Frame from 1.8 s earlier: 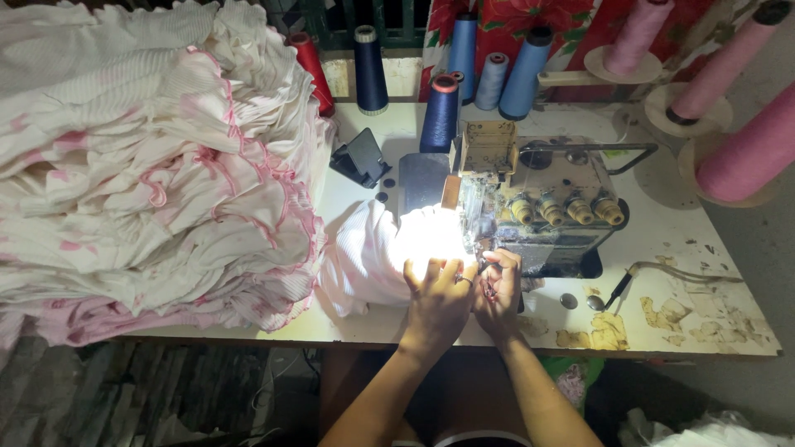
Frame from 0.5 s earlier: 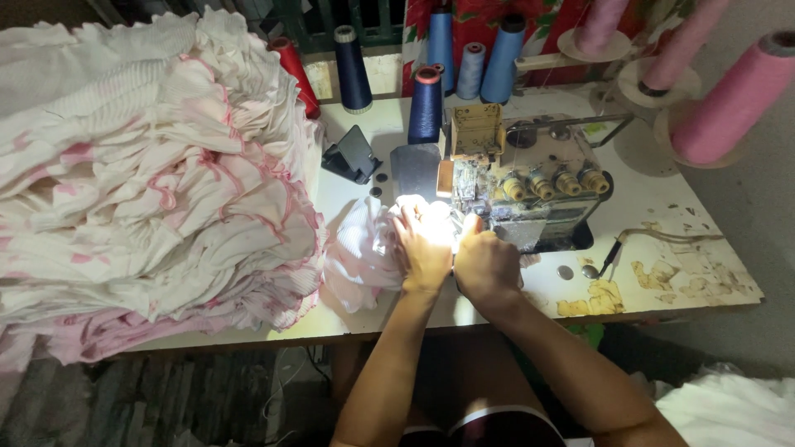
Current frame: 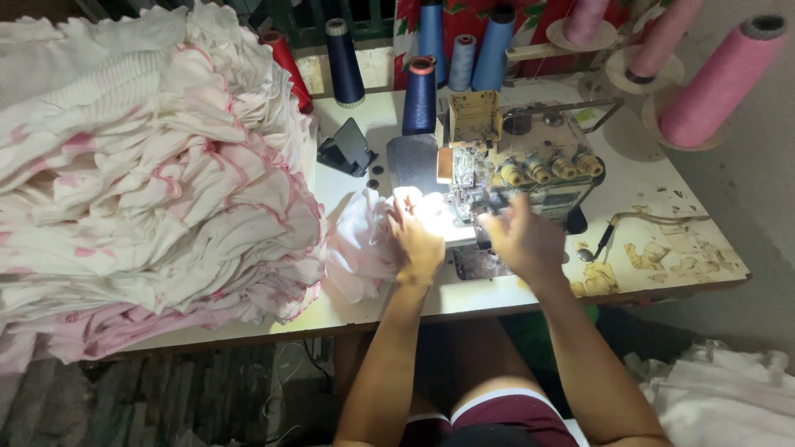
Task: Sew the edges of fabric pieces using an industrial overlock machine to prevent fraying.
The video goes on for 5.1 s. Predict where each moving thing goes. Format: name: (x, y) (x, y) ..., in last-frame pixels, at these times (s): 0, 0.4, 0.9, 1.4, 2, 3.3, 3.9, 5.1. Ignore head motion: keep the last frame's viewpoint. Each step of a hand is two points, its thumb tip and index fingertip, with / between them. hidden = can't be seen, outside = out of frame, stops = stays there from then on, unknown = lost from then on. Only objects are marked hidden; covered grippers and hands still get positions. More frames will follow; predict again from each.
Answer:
white garment with pink print: (375, 238) (379, 231) (368, 227) (368, 256) (361, 257) (349, 270) (344, 278) (393, 262)
metal thread snips: (494, 202) (484, 247) (483, 258) (475, 261) (458, 271) (417, 276) (412, 285) (474, 246)
left hand: (441, 208)/(411, 197) (451, 257)/(404, 200) (364, 175)/(337, 155) (388, 274)/(381, 243) (385, 280)/(380, 261) (349, 301)/(313, 291) (334, 251)/(335, 254) (433, 215)/(430, 204)
right hand: (482, 224)/(508, 207) (474, 240)/(470, 218) (478, 257)/(473, 252) (491, 268)/(488, 270) (425, 283)/(425, 259) (385, 281)/(390, 283) (378, 280)/(386, 273) (455, 246)/(460, 239)

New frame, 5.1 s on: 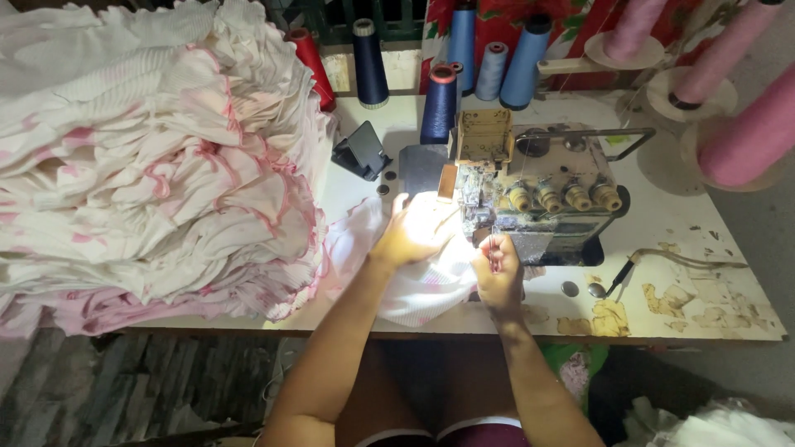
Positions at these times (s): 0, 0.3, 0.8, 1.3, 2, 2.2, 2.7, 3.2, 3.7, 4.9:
white garment with pink print: (410, 267) (413, 268) (419, 266) (419, 264) (408, 245) (422, 227) (417, 230) (414, 232) (410, 230) (381, 245)
metal thread snips: (494, 261) (499, 265) (497, 261) (500, 283) (480, 297) (475, 300) (484, 300) (486, 291) (480, 281) (466, 318)
left hand: (456, 225)/(454, 213) (457, 225)/(453, 217) (447, 224)/(445, 212) (424, 254)/(417, 212) (401, 269)/(394, 228) (386, 216)/(428, 182) (425, 261)/(429, 250) (453, 271)/(430, 238) (437, 239)/(426, 234) (452, 258)/(442, 246)
right hand: (475, 258)/(480, 251) (484, 258)/(489, 255) (483, 257)/(489, 253) (477, 270)/(484, 254) (458, 277)/(462, 275) (459, 278)/(458, 277) (471, 282)/(471, 282) (471, 272)/(474, 272) (468, 261)/(470, 256) (451, 296)/(452, 296)

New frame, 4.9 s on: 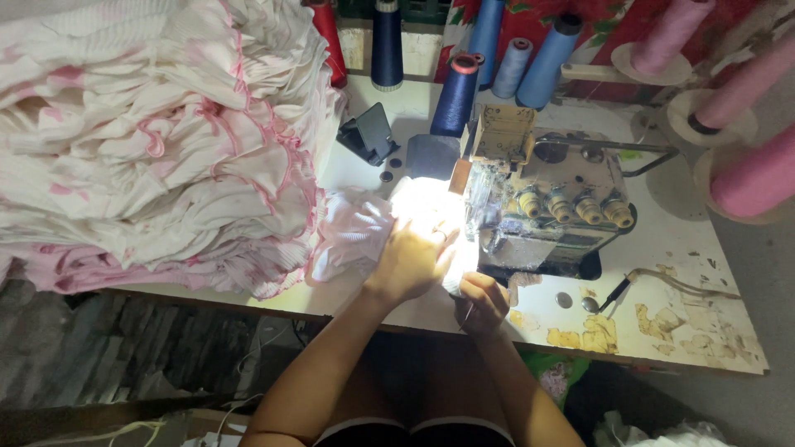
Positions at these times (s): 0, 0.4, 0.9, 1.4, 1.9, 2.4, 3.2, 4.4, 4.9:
white garment with pink print: (391, 226) (391, 225) (391, 226) (398, 228) (401, 221) (407, 232) (410, 231) stops
metal thread snips: (468, 310) (471, 298) (481, 282) (485, 287) (485, 284) (491, 280) stops
left hand: (464, 248)/(455, 235) (453, 233)/(441, 226) (436, 247)/(428, 251) (457, 281)/(453, 275) (455, 233)/(440, 231) (453, 296)/(442, 293) (481, 296)/(474, 293) (454, 309)/(460, 308) (456, 269)/(449, 268)
right hand: (456, 286)/(457, 287) (461, 273)/(461, 276) (459, 266)/(472, 260) (465, 267)/(469, 264) (464, 264)/(470, 261) (476, 264)/(475, 255) (463, 278)/(473, 259) (488, 264)/(474, 262) (470, 267)/(477, 264)

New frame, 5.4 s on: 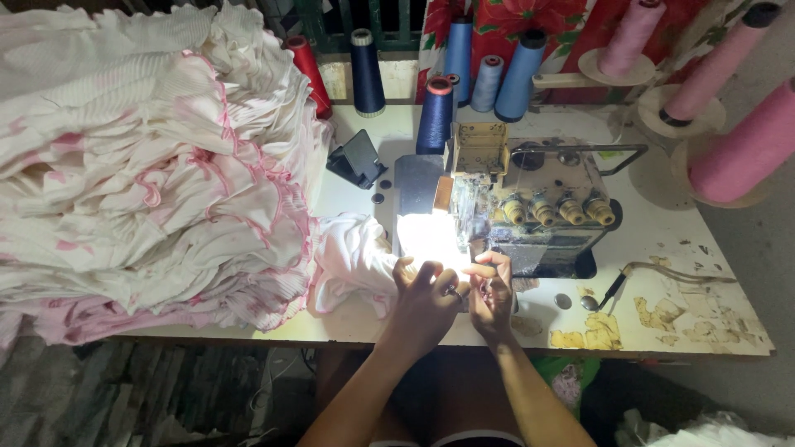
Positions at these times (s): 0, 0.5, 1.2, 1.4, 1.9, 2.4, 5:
white garment with pink print: (391, 252) (384, 250) (380, 243) (378, 247) (381, 241) (442, 246) hidden
metal thread snips: (486, 291) (506, 279) (501, 280) (485, 249) (472, 216) (521, 191) (790, 369)
left hand: (454, 290)/(460, 292) (456, 276)/(467, 273) (448, 228)/(436, 213) (433, 225)/(422, 213) (431, 222)/(429, 214) (405, 256)/(400, 253) (340, 340)/(344, 318)
right hand: (471, 275)/(462, 274) (491, 260)/(488, 256) (489, 271)/(483, 268) (477, 257)/(492, 257) (479, 237)/(491, 239) (479, 212)/(496, 197) (763, 368)/(775, 374)

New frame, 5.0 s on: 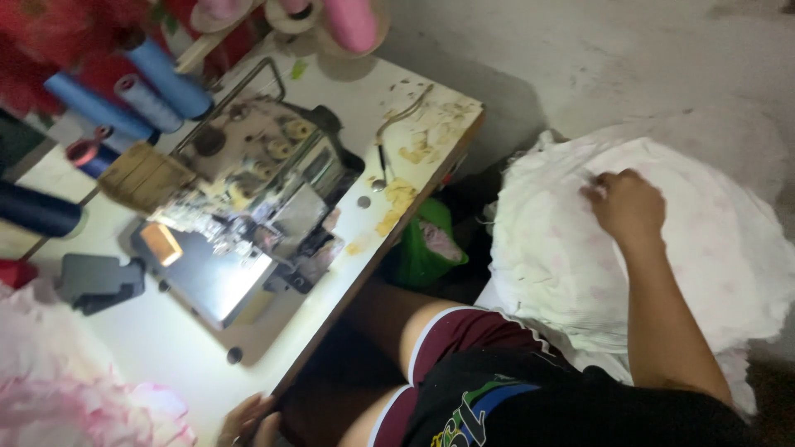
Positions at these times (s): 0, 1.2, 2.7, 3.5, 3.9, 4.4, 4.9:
white garment with pink print: (609, 223) (452, 379) (375, 356) (309, 305) (312, 316) (320, 307) (310, 310)
metal thread snips: (591, 183) (472, 304) (429, 249) (365, 292) (366, 299) (375, 296) (383, 326)
left hand: (295, 408)/(287, 387) (434, 404)/(401, 350) (268, 387)/(285, 380) (262, 234)/(251, 228) (316, 245)/(313, 234) (319, 229)/(304, 209) (299, 394)/(281, 360)
right hand: (578, 193)/(588, 191) (454, 328)/(455, 339) (420, 261)/(410, 271) (369, 271)/(344, 274) (356, 283)/(345, 280) (360, 287)/(355, 278) (367, 306)/(357, 306)

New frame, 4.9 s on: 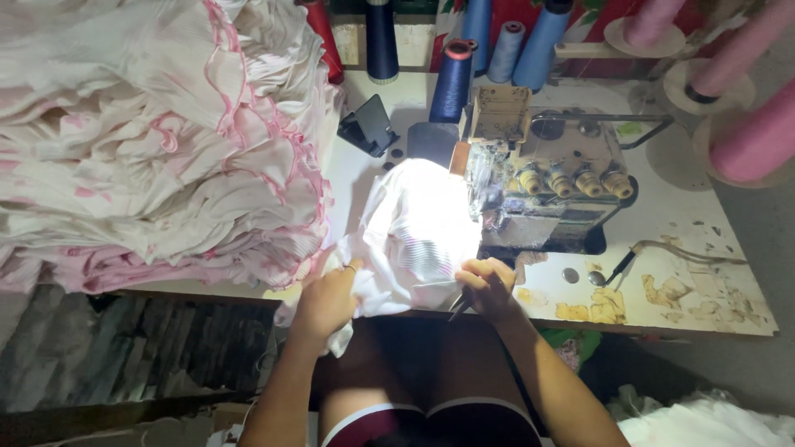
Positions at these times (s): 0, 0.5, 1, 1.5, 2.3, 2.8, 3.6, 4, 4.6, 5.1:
white garment with pink print: (410, 242) (412, 209) (414, 219) (414, 249) (421, 233) (424, 231) (424, 261) (417, 253) stops
metal thread snips: (461, 303) (470, 295) (472, 275) (488, 268) (477, 280) (476, 280) (480, 286) (478, 287) (479, 281) (479, 277)
left hand: (352, 295)/(357, 260) (379, 202)/(373, 181) (393, 233)/(383, 228) (399, 331)/(398, 326) (363, 241)/(361, 214) (378, 228)/(375, 228) (372, 295)/(395, 236) (357, 256)/(357, 228) (367, 254)/(361, 234) (369, 257)/(360, 234)
right hand: (460, 277)/(453, 271) (468, 274)/(466, 269) (458, 260)/(468, 247) (475, 249)/(477, 250) (460, 259)/(462, 247) (459, 262)/(465, 246) (462, 260)/(462, 251) (466, 263)/(463, 252) (462, 267)/(466, 247) (464, 263)/(469, 245)

